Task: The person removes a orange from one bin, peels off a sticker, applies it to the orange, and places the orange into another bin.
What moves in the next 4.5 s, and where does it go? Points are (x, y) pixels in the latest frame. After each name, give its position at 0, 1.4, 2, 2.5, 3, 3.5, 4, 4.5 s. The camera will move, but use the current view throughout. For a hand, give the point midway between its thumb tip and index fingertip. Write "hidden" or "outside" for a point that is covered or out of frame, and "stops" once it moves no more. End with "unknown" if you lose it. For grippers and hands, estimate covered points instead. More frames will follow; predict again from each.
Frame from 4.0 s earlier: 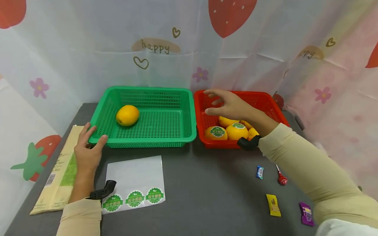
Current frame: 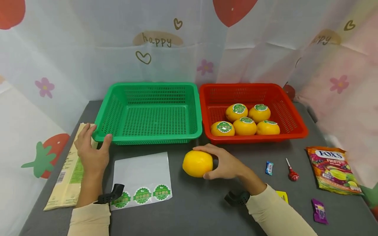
orange: (197, 164) (204, 170) stops
round green and white sticker: (161, 192) (161, 192) (161, 187) (161, 184) (166, 175) (189, 167) (204, 166) (205, 166)
left hand: (107, 129) (161, 179) (159, 178) (159, 175) (162, 165) (185, 157) (198, 155) (200, 155)
right hand: (196, 159) (204, 165) stops

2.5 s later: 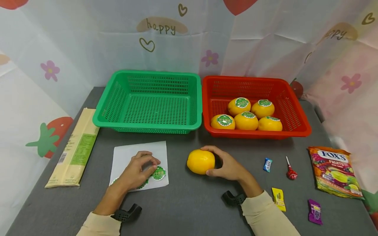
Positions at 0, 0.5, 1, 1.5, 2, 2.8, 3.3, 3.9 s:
round green and white sticker: (158, 173) (163, 164) (185, 158) (200, 158) (202, 158) (200, 157) (202, 157) (199, 155)
left hand: (157, 164) (160, 155) (182, 148) (196, 148) (198, 147) (202, 155) (203, 154) (200, 150)
right hand: (201, 157) (201, 155) (201, 156) (201, 156) (201, 157) (201, 156) (201, 147) (200, 150)

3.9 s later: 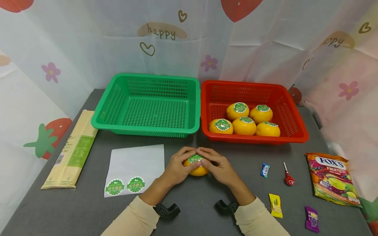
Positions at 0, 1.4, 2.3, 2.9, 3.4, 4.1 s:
orange: (197, 165) (198, 164) (198, 166) (201, 167) (215, 119) (218, 108)
round green and white sticker: (197, 159) (198, 159) (199, 162) (202, 164) (215, 116) (218, 104)
left hand: (197, 154) (195, 152) (199, 159) (202, 163) (216, 119) (217, 107)
right hand: (198, 154) (208, 150) (285, 132) stops

